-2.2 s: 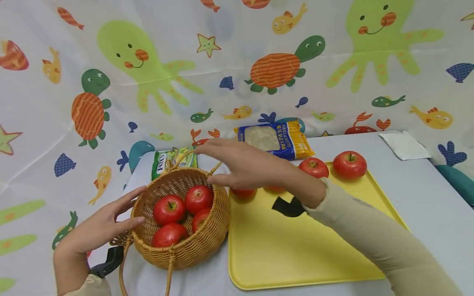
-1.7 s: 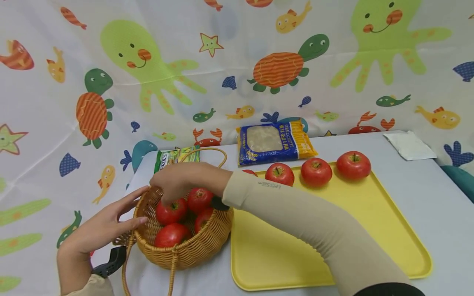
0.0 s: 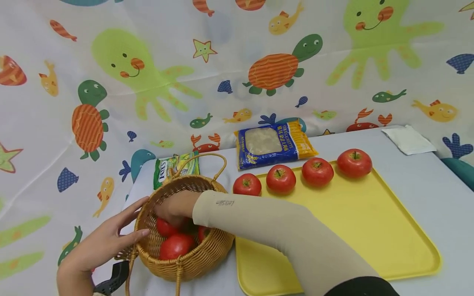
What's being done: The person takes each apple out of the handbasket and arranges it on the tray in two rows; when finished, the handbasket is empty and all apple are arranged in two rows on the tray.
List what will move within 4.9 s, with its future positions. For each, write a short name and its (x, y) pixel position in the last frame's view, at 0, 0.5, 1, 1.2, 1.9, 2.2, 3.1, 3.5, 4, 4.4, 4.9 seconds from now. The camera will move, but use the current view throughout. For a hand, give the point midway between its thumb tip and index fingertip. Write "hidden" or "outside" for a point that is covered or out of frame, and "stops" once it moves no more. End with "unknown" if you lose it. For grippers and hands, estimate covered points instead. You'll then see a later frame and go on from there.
red apple: (169, 224) (166, 226) (169, 226) (170, 225) (163, 197) (242, 164) (259, 222) (256, 228) (259, 226) (254, 229) (254, 229)
right hand: (160, 223) (160, 229) (160, 230) (162, 231) (159, 197) (231, 163) (249, 220) (246, 226) (253, 226) stops

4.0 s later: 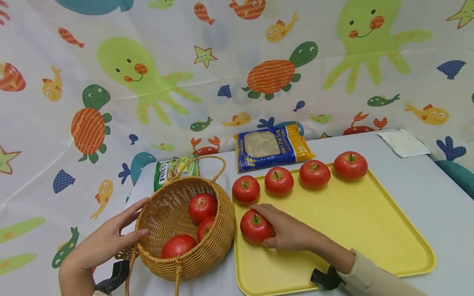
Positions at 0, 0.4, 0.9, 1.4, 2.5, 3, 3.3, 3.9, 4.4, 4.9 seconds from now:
red apple: (202, 208) (202, 208) (202, 208) (202, 208) hidden hidden hidden hidden (184, 216) (193, 203)
right hand: (251, 226) (246, 228) (250, 226) (219, 207) unknown

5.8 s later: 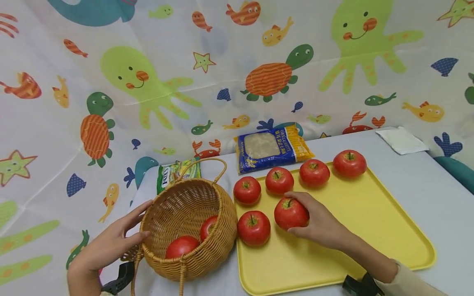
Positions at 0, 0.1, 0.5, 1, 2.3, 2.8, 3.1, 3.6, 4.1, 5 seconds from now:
red apple: (183, 247) (183, 247) (183, 247) (183, 247) (183, 247) (183, 247) (183, 247) (180, 248) (178, 243) (178, 230)
right hand: (281, 212) (282, 214) (284, 216) (285, 219) (197, 203) (158, 234) (162, 238) (169, 253) (167, 248) (163, 229)

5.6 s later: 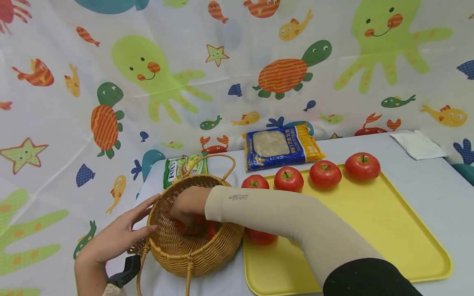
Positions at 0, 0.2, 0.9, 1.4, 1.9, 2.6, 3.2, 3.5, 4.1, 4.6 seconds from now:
red apple: (190, 224) (190, 225) (185, 204) (296, 176) (347, 207) (352, 215) (353, 218) (361, 216) stops
right hand: (181, 231) (182, 230) (172, 213) (278, 172) (329, 202) (335, 210) (339, 211) (338, 199) (196, 212) (196, 224)

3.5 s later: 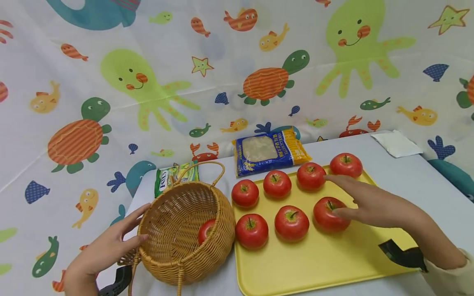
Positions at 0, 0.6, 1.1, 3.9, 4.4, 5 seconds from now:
red apple: (206, 230) (206, 230) (206, 230) hidden (179, 225) (292, 164)
right hand: (321, 197) (185, 216) (186, 229) unknown

